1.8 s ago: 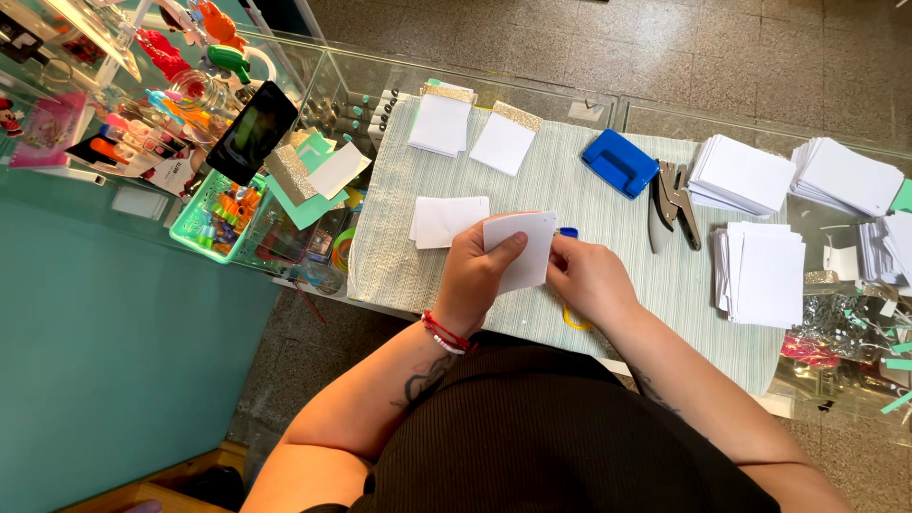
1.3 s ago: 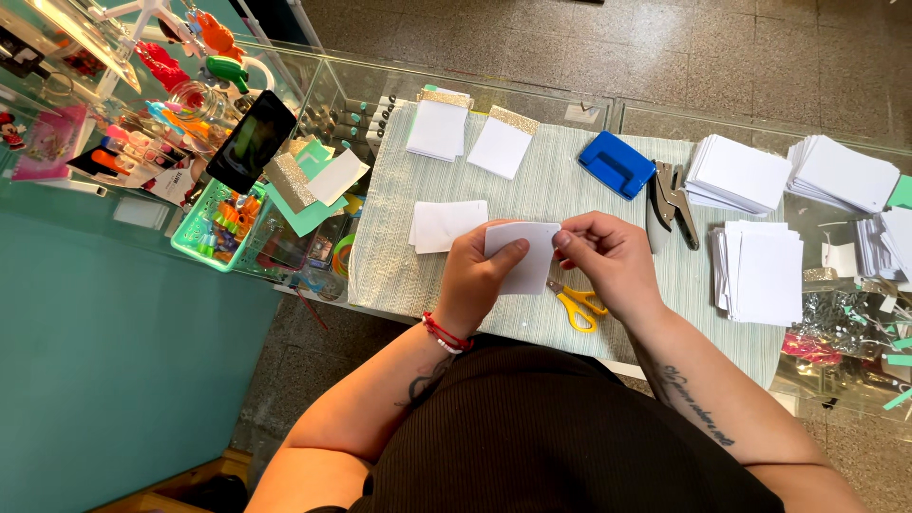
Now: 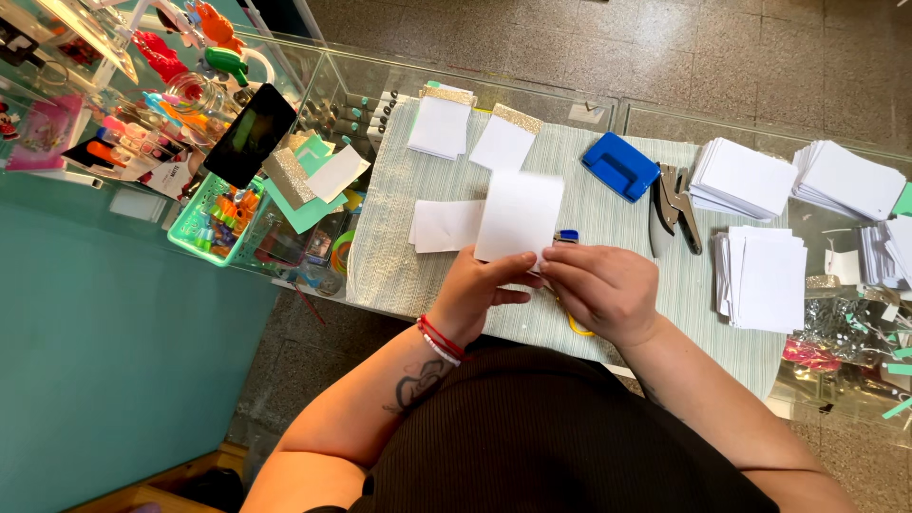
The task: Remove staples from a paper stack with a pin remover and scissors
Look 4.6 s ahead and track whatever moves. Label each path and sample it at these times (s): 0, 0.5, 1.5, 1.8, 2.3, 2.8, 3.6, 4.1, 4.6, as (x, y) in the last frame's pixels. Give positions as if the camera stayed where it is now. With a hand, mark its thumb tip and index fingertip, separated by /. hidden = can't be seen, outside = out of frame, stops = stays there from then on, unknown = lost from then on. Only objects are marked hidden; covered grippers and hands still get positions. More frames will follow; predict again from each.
small blue staple remover: (566, 238) (562, 244) (555, 254) (555, 254) (553, 256) (549, 251) (554, 251) (564, 243) (565, 247)
left hand: (535, 257)/(537, 260) (521, 241)/(524, 249) (530, 247)/(529, 253) stops
right hand: (550, 269)/(543, 268) (553, 248)/(548, 240) (538, 279)/(558, 234) (541, 274)/(557, 233) (543, 269)/(555, 235) (544, 267)/(554, 228) (544, 268)/(554, 229) (555, 270)/(566, 231) (551, 269)/(567, 223)

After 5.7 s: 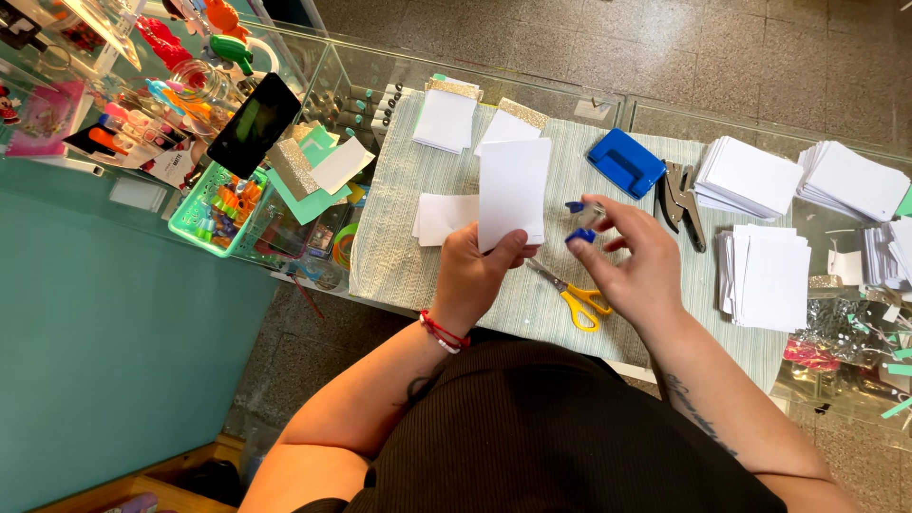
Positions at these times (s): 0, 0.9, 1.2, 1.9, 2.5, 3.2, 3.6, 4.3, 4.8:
stapled white paper sheets: (513, 194) (528, 208) (539, 215) (559, 209) (793, 251) (769, 285) stops
stapled white paper sheets: (449, 217) (449, 217) (449, 217) (449, 217) (449, 217) (449, 217) (472, 224) (488, 240) (511, 203)
small blue staple remover: (583, 221) hidden hidden (573, 243) (573, 243) (573, 243) (573, 243) hidden hidden
left hand: (525, 233)/(524, 242) (537, 249)/(529, 256) (538, 258)/(528, 245) (539, 252)/(540, 213) (768, 221)/(766, 215) (594, 210)/(600, 187) (476, 241)/(468, 197) (493, 232)/(486, 221) (505, 229)/(497, 238)
right hand: (568, 242)/(585, 196) (547, 255)/(550, 255) (548, 257)/(555, 261) (585, 268)/(592, 270) (802, 347)/(809, 353) (810, 297)/(801, 292) (612, 273)/(607, 269) (519, 240)/(520, 227) (533, 223)/(526, 228)

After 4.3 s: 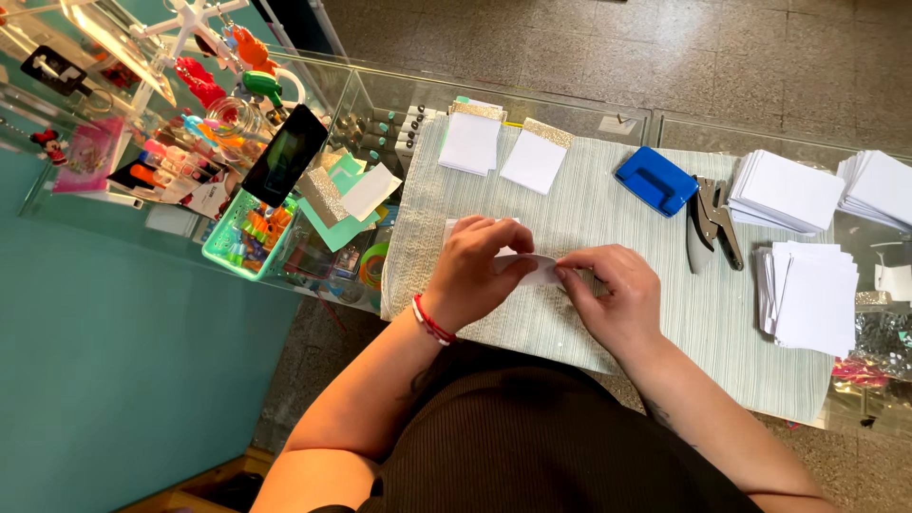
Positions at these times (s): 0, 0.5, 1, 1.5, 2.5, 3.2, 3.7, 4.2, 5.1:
stapled white paper sheets: (526, 268) (551, 233) (548, 227) (553, 230) (548, 237) (550, 234) (541, 245) (555, 238) (535, 227)
small blue staple remover: hidden hidden (601, 264) (652, 237) (587, 282) (590, 279) (597, 281) (597, 288) (604, 237)
left hand: (531, 261)/(525, 251) (545, 260)/(536, 268) (542, 259)/(540, 265) (548, 260)/(543, 271) (558, 273)/(561, 284) (562, 272)/(562, 284) (567, 271)/(565, 285) (564, 278)/(562, 292) (537, 247)/(539, 258)
right hand: (559, 269)/(559, 256) (575, 255)/(569, 261) (602, 278)/(611, 238) (627, 259)/(648, 221) (574, 298)/(581, 258) (573, 300)/(582, 257) (578, 299)/(587, 265) (580, 309)/(594, 265) (598, 253)/(617, 224)

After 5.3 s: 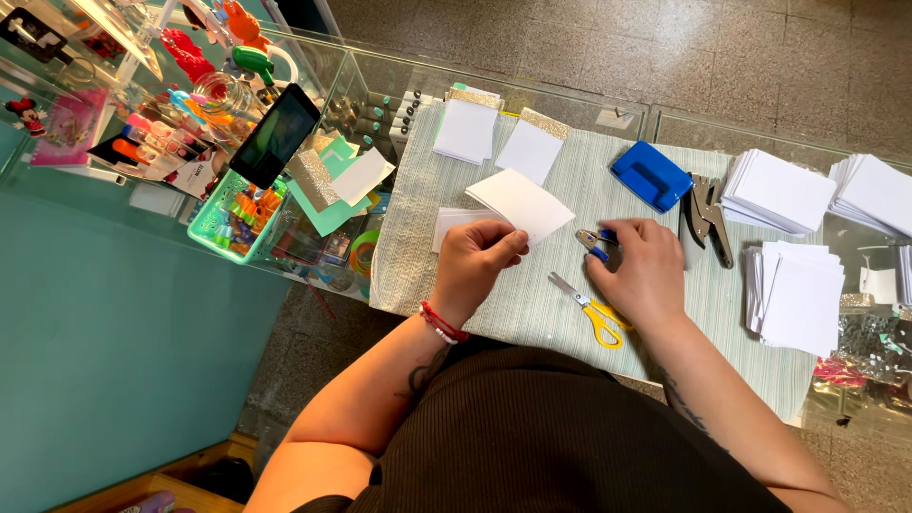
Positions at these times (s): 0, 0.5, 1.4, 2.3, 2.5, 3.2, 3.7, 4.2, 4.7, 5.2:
stapled white paper sheets: (522, 207) (545, 222) (504, 214) (522, 215) (527, 217) (524, 224) (525, 216) (521, 213) (513, 205) (547, 285)
yellow-handled scissors: (591, 309) (591, 309) (589, 299) (576, 299) (578, 300) (605, 293) (578, 284) (565, 284) (576, 300) (592, 310)
left hand: (524, 234)/(526, 243) (546, 257)/(542, 266) (529, 241)/(525, 251) (543, 248)/(538, 256) (547, 250)/(542, 262) (552, 264)/(550, 269) (546, 253)/(542, 270) (543, 247)/(540, 266) (528, 238)/(523, 258) (534, 239)/(551, 232)
right hand: (592, 257)/(607, 226) (569, 248)/(564, 269) (585, 310)/(595, 296) (564, 280)/(559, 295) (565, 276)/(560, 296) (581, 263)/(576, 287) (569, 274)/(569, 277) (574, 277)/(569, 273) (564, 277)/(566, 285) (569, 253)/(563, 248)

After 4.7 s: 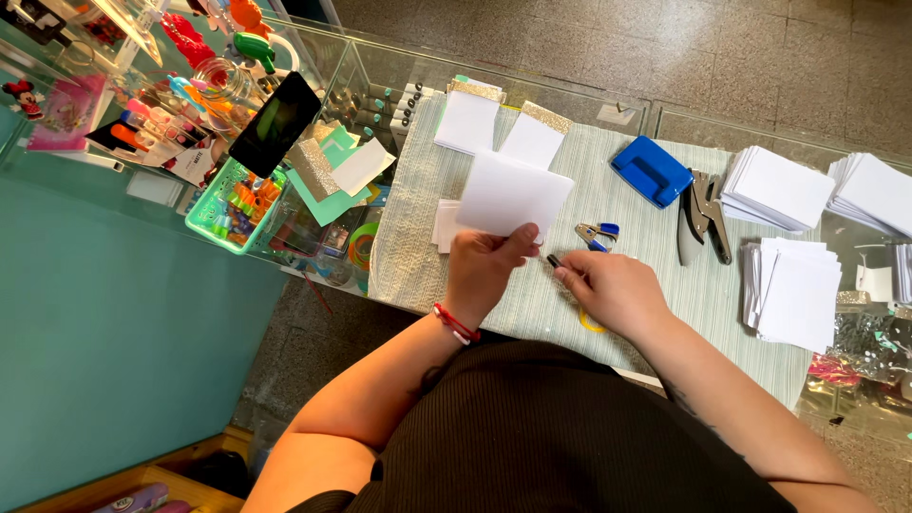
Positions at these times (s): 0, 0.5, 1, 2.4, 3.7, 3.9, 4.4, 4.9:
stapled white paper sheets: (514, 197) (547, 277) (539, 263) (541, 260) (543, 248) (542, 247) (556, 255) (681, 312)
small blue staple remover: (598, 235) hidden hidden (573, 241) (593, 225) (590, 237) (592, 241) (593, 244)
yellow-handled scissors: (577, 291) (597, 298) stops
left hand: (529, 230)/(524, 250) (535, 230)/(552, 223) (530, 236)/(530, 229) (547, 249)/(561, 236) (529, 235)/(534, 224) (527, 233)/(531, 223) (548, 249)/(555, 243) (687, 280)/(697, 281)
right hand: (564, 269)/(566, 278) (570, 246)/(563, 241) (582, 232)/(583, 225) (555, 258)/(586, 232) (581, 243)/(603, 211) (583, 250)/(595, 226) (570, 248)/(569, 240) (713, 286)/(713, 288)

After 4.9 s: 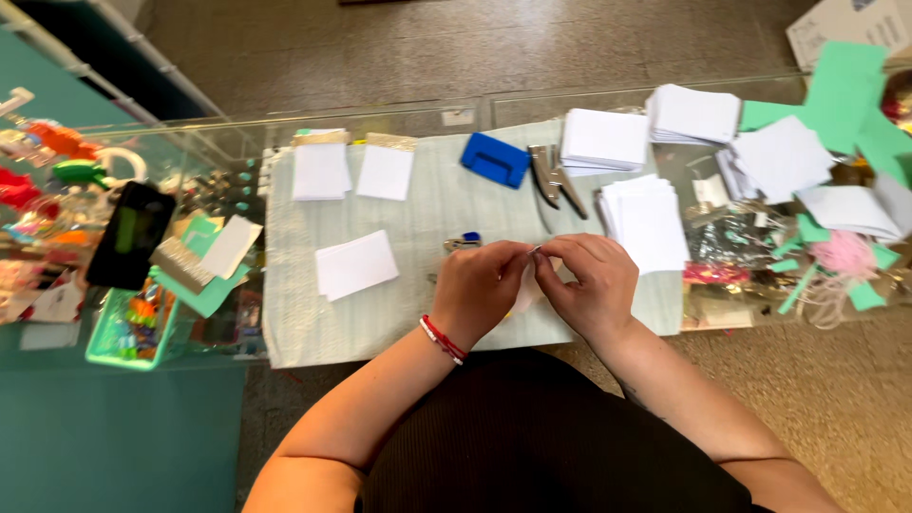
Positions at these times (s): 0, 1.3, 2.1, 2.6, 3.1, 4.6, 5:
stapled white paper sheets: (527, 285) (653, 212) (657, 221) stops
stapled white paper sheets: (356, 264) (356, 264) (356, 264) (367, 274) (376, 265) (362, 232) (377, 234)
white paper sheets: hidden hidden hidden hidden (369, 241) hidden (321, 275)
small blue staple remover: (463, 242) (463, 242) (463, 242) (463, 242) (463, 242) (463, 243) (425, 274)
left hand: (520, 255)/(529, 253) (629, 182)/(625, 183) (388, 267)/(368, 228) (351, 272)/(344, 260) (354, 264)/(350, 244) (363, 261)/(378, 270) (374, 269)/(389, 279)
right hand: (543, 252)/(540, 255) (747, 255)/(749, 257) (571, 216)/(567, 216) (419, 284)/(413, 276) (384, 271)/(382, 253) (451, 268)/(454, 233) (408, 297)/(403, 261)

